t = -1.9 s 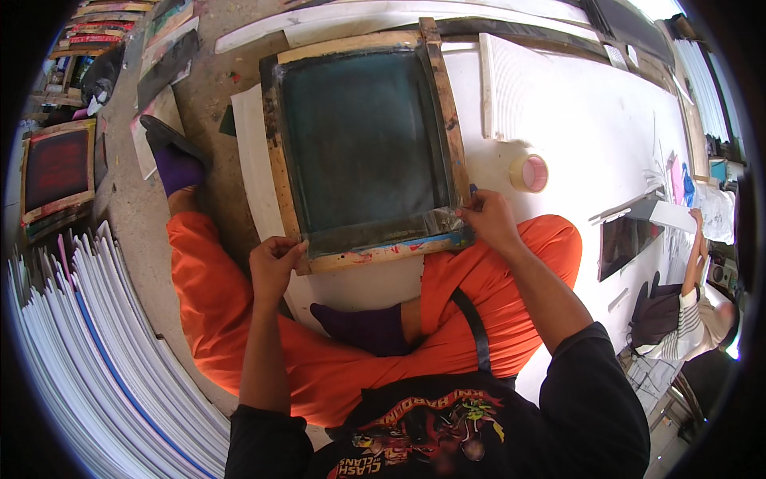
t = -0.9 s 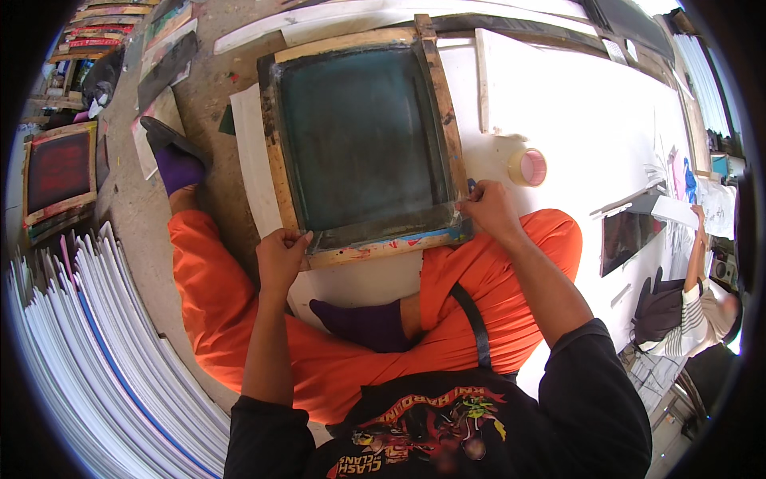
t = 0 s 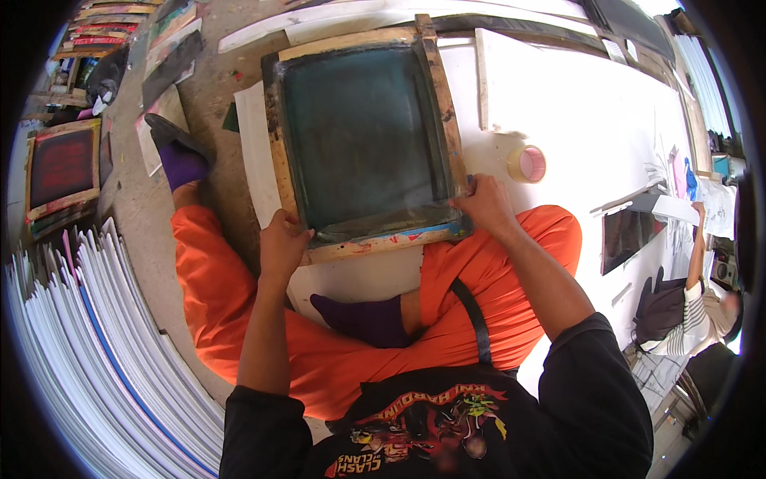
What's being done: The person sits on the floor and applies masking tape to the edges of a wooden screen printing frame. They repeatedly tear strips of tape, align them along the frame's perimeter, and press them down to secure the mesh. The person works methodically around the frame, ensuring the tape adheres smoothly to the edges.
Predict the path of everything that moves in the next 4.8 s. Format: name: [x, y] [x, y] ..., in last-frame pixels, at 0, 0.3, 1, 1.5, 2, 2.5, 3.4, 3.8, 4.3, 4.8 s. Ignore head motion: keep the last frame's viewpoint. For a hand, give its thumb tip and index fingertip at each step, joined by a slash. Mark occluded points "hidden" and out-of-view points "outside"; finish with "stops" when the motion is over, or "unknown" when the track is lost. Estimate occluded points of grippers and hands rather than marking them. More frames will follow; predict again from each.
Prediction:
left hand: [311, 232]/[294, 225] [311, 232]/[294, 227] [312, 235]/[296, 232] [311, 235]/[298, 232] [311, 235]/[298, 232] [311, 235]/[299, 230] [311, 235]/[304, 228] stops
right hand: [453, 202]/[472, 196] [455, 200]/[473, 194] [451, 205]/[469, 196] [448, 208]/[464, 197] [447, 210]/[463, 200] [446, 210]/[463, 200] [444, 212]/[458, 204] [441, 212]/[456, 204] [449, 207]/[456, 204] [444, 212]/[460, 197]

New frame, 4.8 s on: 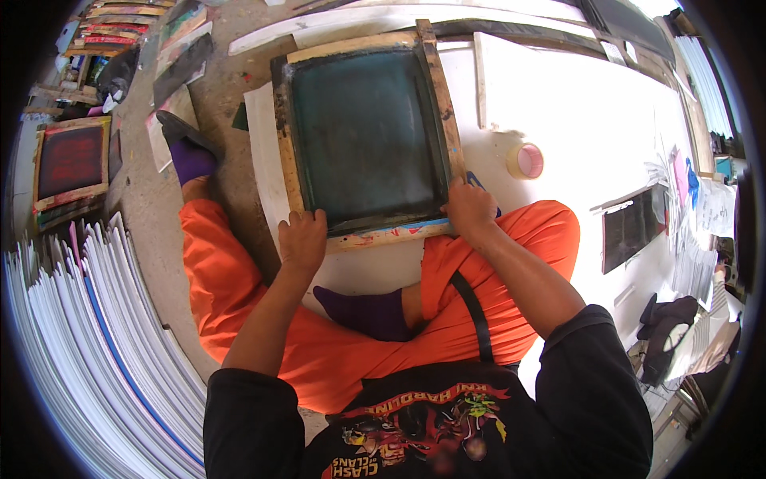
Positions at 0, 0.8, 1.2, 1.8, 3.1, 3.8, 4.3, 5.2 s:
left hand: [315, 226]/[314, 224] [316, 228]/[316, 224] [315, 229]/[315, 224] [315, 227]/[311, 216] [316, 228]/[304, 224] [316, 232]/[306, 237] [354, 252]/[346, 226] [355, 254]/[347, 233]
right hand: [445, 209]/[460, 195] [388, 216]/[400, 219] [361, 223]/[368, 223] [345, 227]/[350, 225] [333, 235]/[330, 227] [334, 256]/[324, 233] [389, 246]/[371, 224] [388, 253]/[375, 230]

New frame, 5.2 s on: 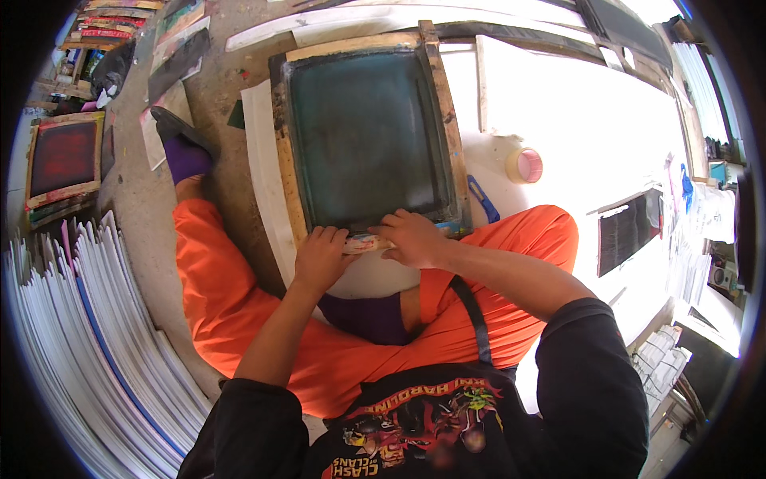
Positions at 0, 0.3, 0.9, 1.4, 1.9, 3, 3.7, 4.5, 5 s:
left hand: [352, 257]/[345, 235] [350, 257]/[342, 236] [390, 251]/[391, 225] [414, 244]/[425, 219] [428, 241]/[440, 217] [437, 240]/[442, 216] [444, 238]/[444, 212] [373, 250]/[356, 235] [356, 255]/[336, 232]
right hand: [386, 256]/[373, 232] [362, 256]/[354, 238] [427, 211]/[436, 210] [466, 220]/[461, 209] [471, 230]/[459, 220] [458, 220]/[477, 211] [451, 205]/[470, 197] [429, 232]/[428, 225] [431, 232]/[430, 225]

